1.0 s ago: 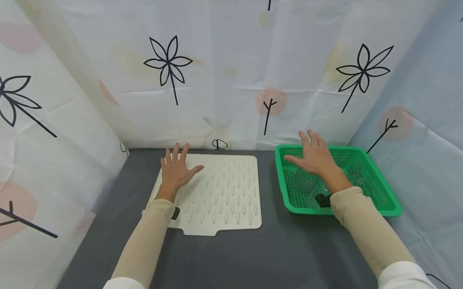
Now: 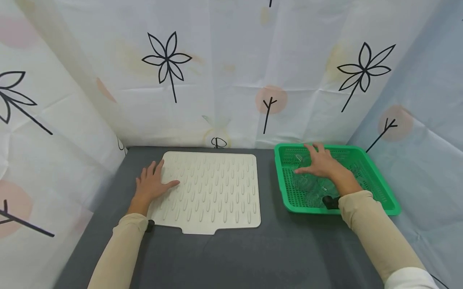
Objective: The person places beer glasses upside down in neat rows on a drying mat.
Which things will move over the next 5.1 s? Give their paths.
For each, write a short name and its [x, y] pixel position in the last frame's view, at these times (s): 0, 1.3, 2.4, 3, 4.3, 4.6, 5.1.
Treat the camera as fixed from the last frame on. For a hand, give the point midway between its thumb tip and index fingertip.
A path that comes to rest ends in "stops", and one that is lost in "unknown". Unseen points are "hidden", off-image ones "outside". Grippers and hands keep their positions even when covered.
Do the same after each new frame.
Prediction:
clear glass beer mug: [304, 175] [304, 168] [292, 146] [270, 141] [222, 150] [214, 151] [206, 151]
right hand: [301, 158] [299, 159] [300, 135] [281, 133] [233, 144] [226, 145] [217, 146]

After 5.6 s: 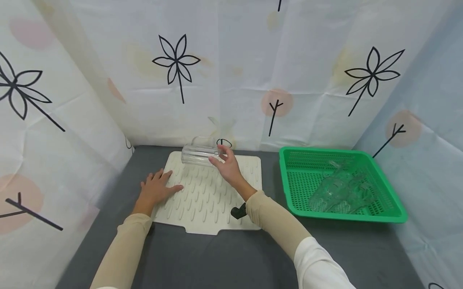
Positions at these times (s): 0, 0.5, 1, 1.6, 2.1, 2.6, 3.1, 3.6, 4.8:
clear glass beer mug: [202, 156] [198, 160] [197, 160] [195, 159] [194, 160] [193, 162] [193, 162] [193, 162] [189, 159]
left hand: [174, 179] [169, 163] [174, 152] [179, 153] [178, 154] [182, 154] [187, 156] [169, 156] [172, 186]
right hand: [212, 152] [209, 155] [208, 155] [207, 155] [205, 157] [201, 166] [199, 166] [198, 165] [191, 164]

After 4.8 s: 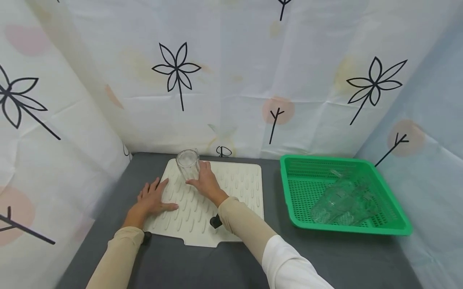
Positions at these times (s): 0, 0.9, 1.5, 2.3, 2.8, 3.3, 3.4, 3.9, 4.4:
right hand: [191, 171] [187, 169] [190, 168] [201, 159] [205, 155] unknown

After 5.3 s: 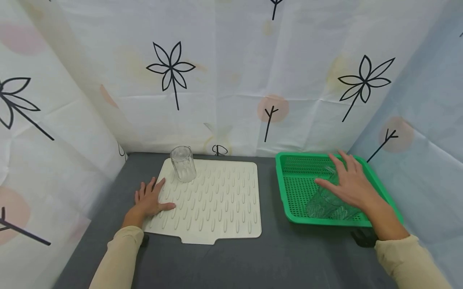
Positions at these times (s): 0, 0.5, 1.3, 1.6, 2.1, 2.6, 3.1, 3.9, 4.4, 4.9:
clear glass beer mug: [324, 201] [324, 201] [324, 200] [325, 199] [322, 193] [316, 182] [308, 171] [286, 164] [276, 161] [260, 161]
right hand: [324, 167] [325, 177] [321, 194] [321, 195] [322, 185] [322, 174] [323, 163] [304, 160] [292, 157] [275, 158]

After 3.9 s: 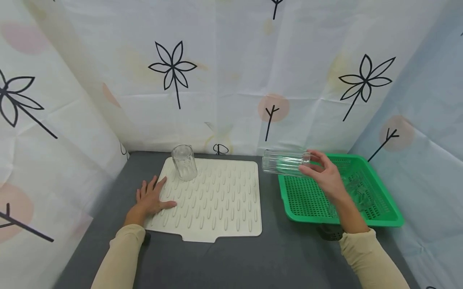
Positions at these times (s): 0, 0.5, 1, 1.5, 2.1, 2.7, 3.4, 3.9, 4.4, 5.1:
clear glass beer mug: [287, 162] [276, 160] [260, 160] [251, 160] [244, 161] [236, 162] [236, 163] [234, 163] [233, 166] [230, 167]
right hand: [304, 159] [293, 155] [276, 157] [266, 157] [259, 157] [252, 158] [252, 159] [246, 162] [237, 169] [231, 170]

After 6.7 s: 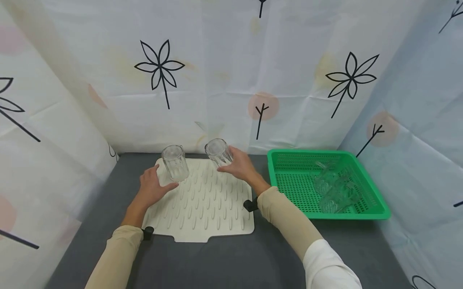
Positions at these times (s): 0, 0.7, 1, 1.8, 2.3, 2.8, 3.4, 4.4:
left hand: [164, 174] [160, 183] stops

